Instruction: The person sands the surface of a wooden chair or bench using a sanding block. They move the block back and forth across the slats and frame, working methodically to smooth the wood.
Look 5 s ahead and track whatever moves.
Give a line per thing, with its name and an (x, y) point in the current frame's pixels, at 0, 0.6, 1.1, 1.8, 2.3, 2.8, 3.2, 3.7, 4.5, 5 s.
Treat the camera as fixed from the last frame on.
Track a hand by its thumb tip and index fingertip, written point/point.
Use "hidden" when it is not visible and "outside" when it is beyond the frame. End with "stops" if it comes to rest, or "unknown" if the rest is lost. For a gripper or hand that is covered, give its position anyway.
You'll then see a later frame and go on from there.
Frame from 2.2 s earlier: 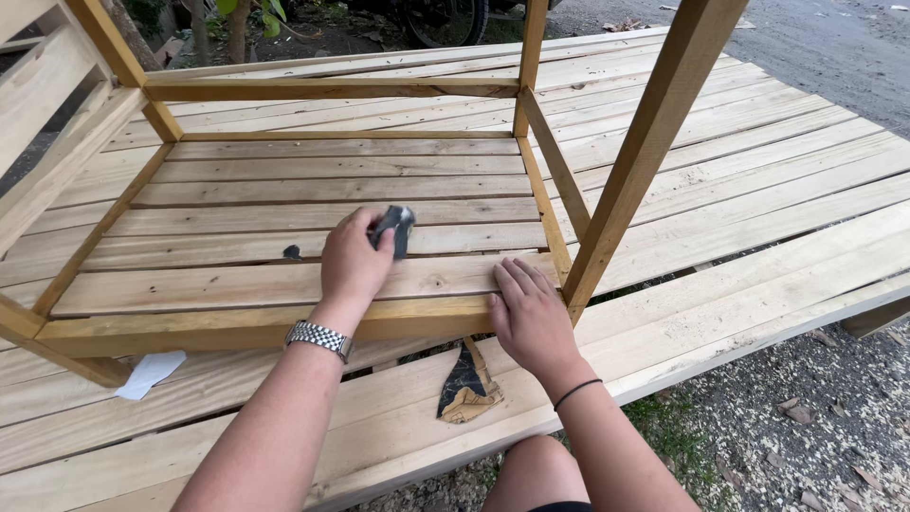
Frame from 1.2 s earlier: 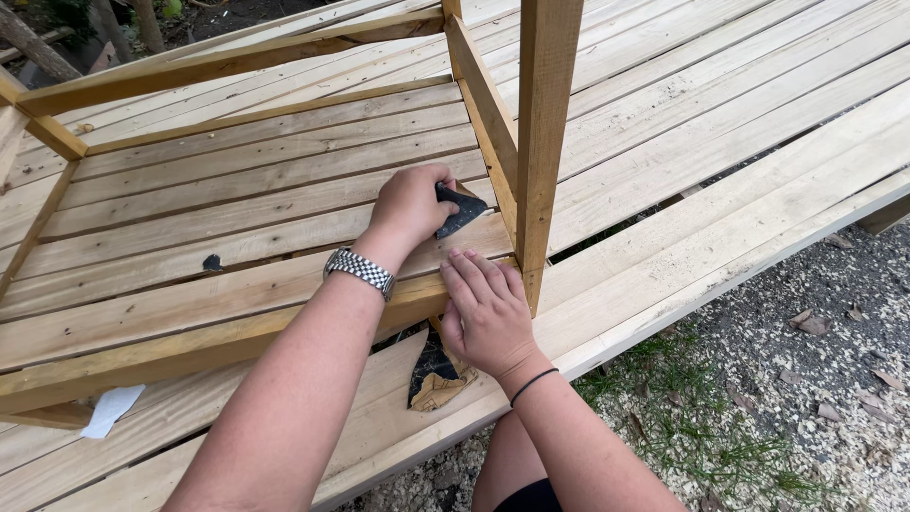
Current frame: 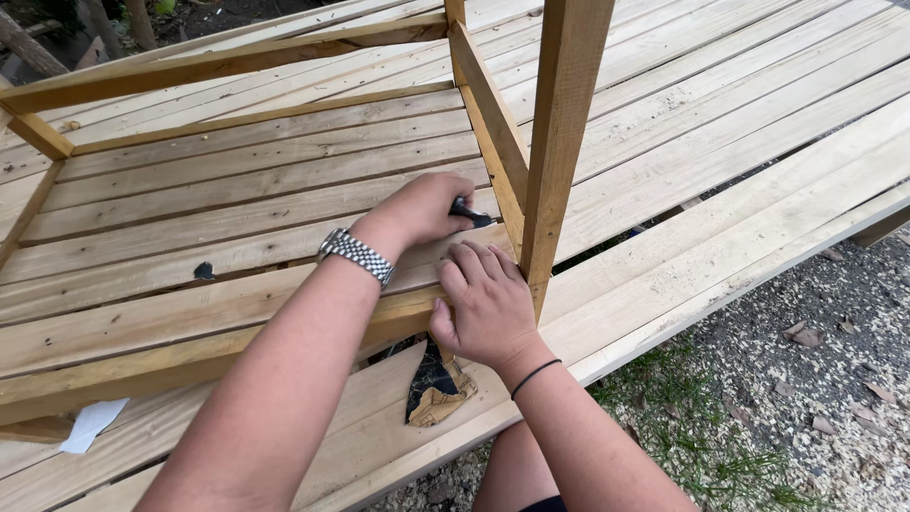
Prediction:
dark folded sandpaper piece: (471, 213) (448, 217) (432, 219) (472, 211) (460, 214) (427, 220) (443, 217) (446, 214) (398, 253) (287, 256)
left hand: (467, 227)/(462, 211) (449, 229)/(438, 213) (432, 234)/(423, 214) (472, 223)/(463, 206) (457, 227)/(449, 210) (427, 237)/(423, 217) (445, 232)/(439, 213) (450, 230)/(442, 211) (313, 241)/(316, 261) (216, 282)/(202, 243)
right hand: (442, 302)/(447, 264) (439, 301)/(446, 266) (436, 297)/(447, 264) (434, 299)/(447, 268) (434, 299)/(446, 268) (432, 297)/(443, 267) (432, 299)/(443, 268) (430, 299)/(441, 269) (412, 260)/(398, 223) (264, 274)/(293, 220)

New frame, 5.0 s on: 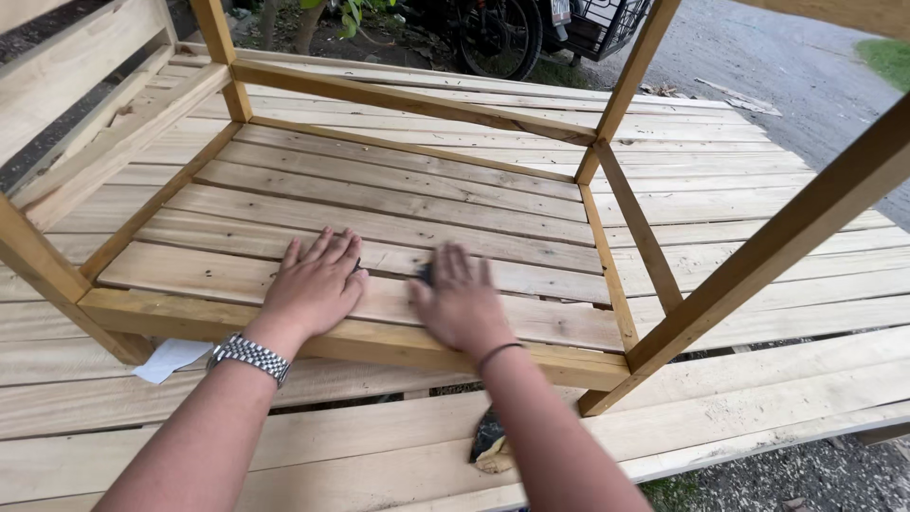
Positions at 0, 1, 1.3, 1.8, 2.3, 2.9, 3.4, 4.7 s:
dark folded sandpaper piece: (429, 273) (413, 240) (554, 248) (566, 254) (570, 275) (554, 280) hidden hidden
left hand: (365, 273)/(356, 235) (373, 275)/(358, 232) (377, 281)/(360, 237) (368, 277)/(359, 237) (365, 271)/(357, 230) (365, 272)/(364, 251) (355, 267)/(349, 247) (361, 280)/(370, 254)
right hand: (412, 282)/(440, 245) (401, 248)/(441, 219) (520, 238)/(569, 227) (532, 246)/(584, 233) (546, 273)/(583, 251) (521, 273)/(564, 259) (515, 306)/(569, 284) (338, 351)/(397, 295)

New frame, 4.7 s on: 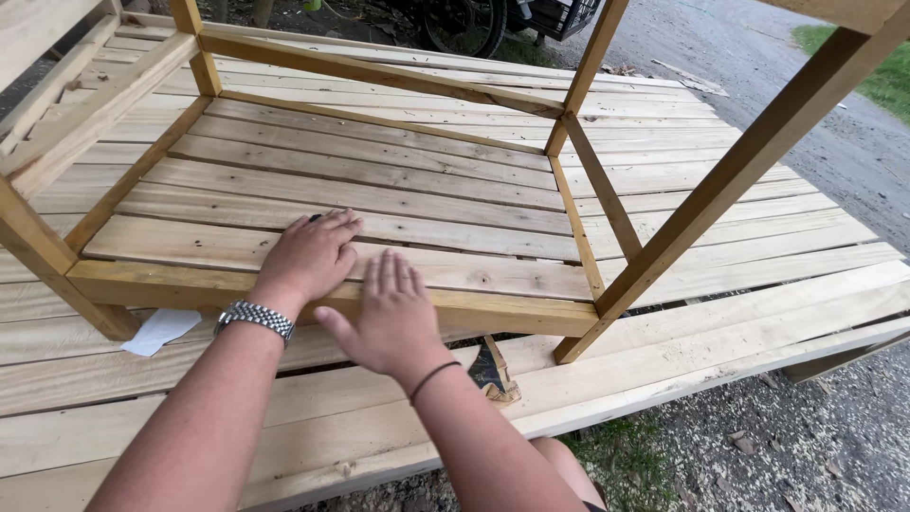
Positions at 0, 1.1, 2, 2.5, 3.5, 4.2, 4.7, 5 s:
dark folded sandpaper piece: hidden hidden (368, 253) (337, 217) (229, 204) (320, 219) (303, 216) (187, 193)
left hand: (350, 246)/(357, 222) (342, 230)/(342, 204) (387, 257)/(352, 221) (377, 234)/(333, 197) (286, 211)/(238, 187) (347, 242)/(306, 204) (332, 242)/(293, 197) (250, 196)/(198, 176)
right hand: (335, 309)/(386, 258) (350, 248)/(373, 217) (439, 235)/(459, 191) (440, 244)/(461, 207) (442, 243)/(467, 214) stops

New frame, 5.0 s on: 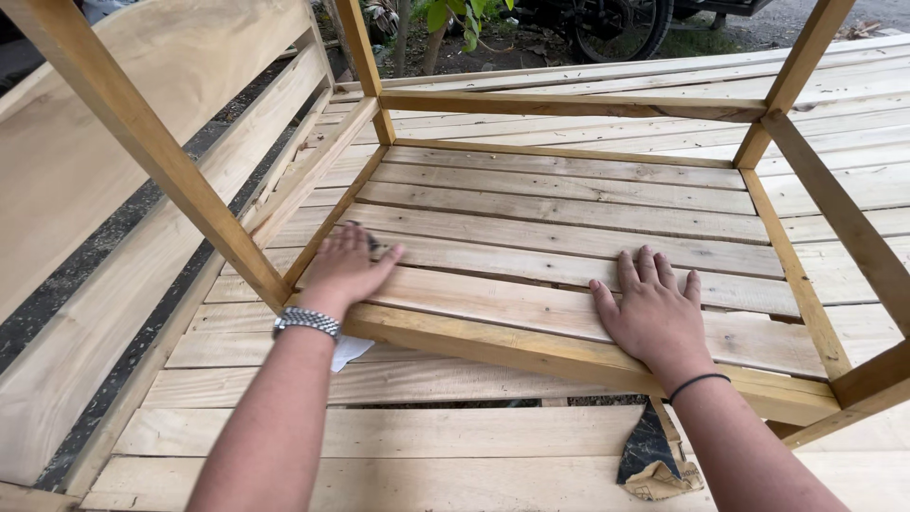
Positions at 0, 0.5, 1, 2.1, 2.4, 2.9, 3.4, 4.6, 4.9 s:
dark folded sandpaper piece: (364, 239) (370, 249) (391, 250) (438, 293) (395, 286) (321, 262) (420, 299) (372, 313) (350, 313)
left hand: (412, 241)/(372, 222) (415, 253)/(371, 230) (434, 253)/(409, 272) (455, 321)/(422, 274) (419, 313)/(374, 269) (402, 279)/(345, 269) (430, 315)/(394, 275) (375, 339)/(356, 296) (348, 331)/(330, 294)
right hand: (596, 285)/(627, 250) (589, 302)/(606, 267) (604, 296)/(619, 283) (602, 293)/(619, 272) stops

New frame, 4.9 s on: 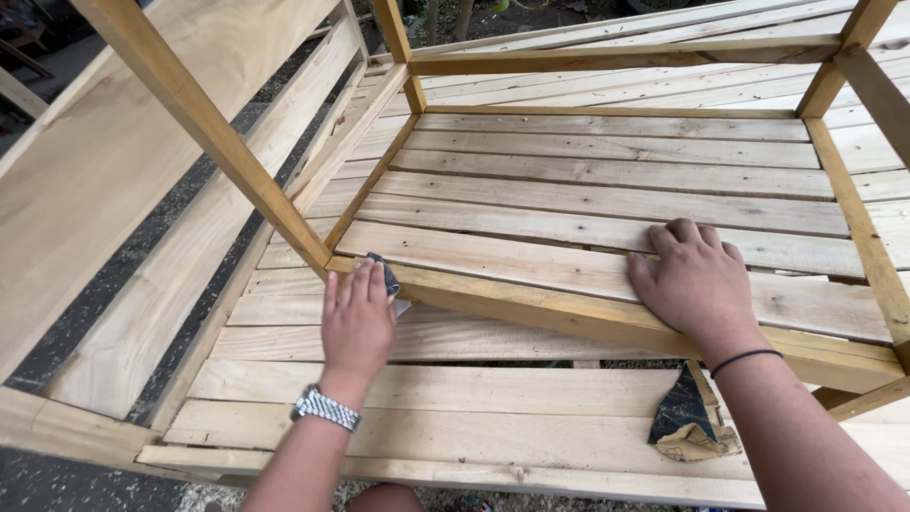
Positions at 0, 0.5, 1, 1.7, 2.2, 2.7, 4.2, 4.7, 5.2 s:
dark folded sandpaper piece: (384, 274) (369, 270) (350, 264) (491, 288) (515, 287) (477, 282) (546, 296) (561, 292) (478, 285)
left hand: (382, 292)/(366, 257) (378, 287)/(366, 259) (372, 285)/(363, 257) (480, 309)/(479, 278) (537, 316)/(505, 273) (490, 302)/(470, 271) (579, 324)/(543, 283) (598, 323)/(559, 281) (505, 307)/(481, 272)
right hand: (633, 257)/(657, 234) (633, 258)/(656, 233) (634, 257)/(655, 232) (635, 258)/(657, 235) (625, 255)/(650, 215) stops

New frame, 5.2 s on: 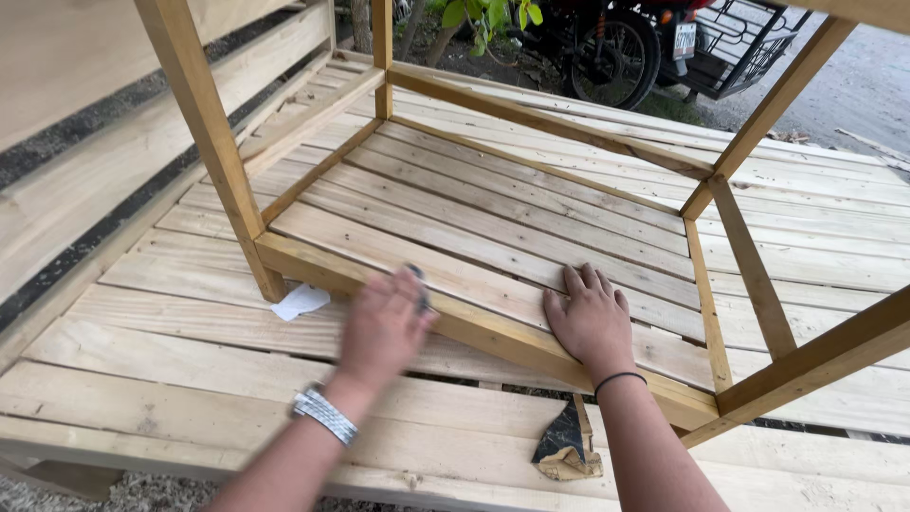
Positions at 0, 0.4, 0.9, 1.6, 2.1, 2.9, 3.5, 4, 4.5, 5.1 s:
dark folded sandpaper piece: (417, 289) (552, 298) (566, 323) (549, 318) (531, 314) (532, 314) (541, 311) (561, 327) (521, 313) (542, 318)
left hand: (439, 313)/(420, 277) (526, 286)/(545, 299) (429, 241)/(415, 225) (439, 254)/(419, 244) (441, 257)/(419, 243) (439, 258)/(416, 242) (441, 258)/(418, 245) (442, 258)/(417, 246) (443, 259)/(418, 242) (442, 256)/(414, 233)
right hand: (549, 291)/(570, 266) (593, 318)/(570, 304) (577, 323)/(575, 320) (552, 327)/(552, 317) (523, 319)/(528, 317) (522, 322)/(529, 300) (542, 325)/(551, 317) (550, 329)/(559, 324) (540, 325)/(552, 322) (539, 323)/(553, 315)

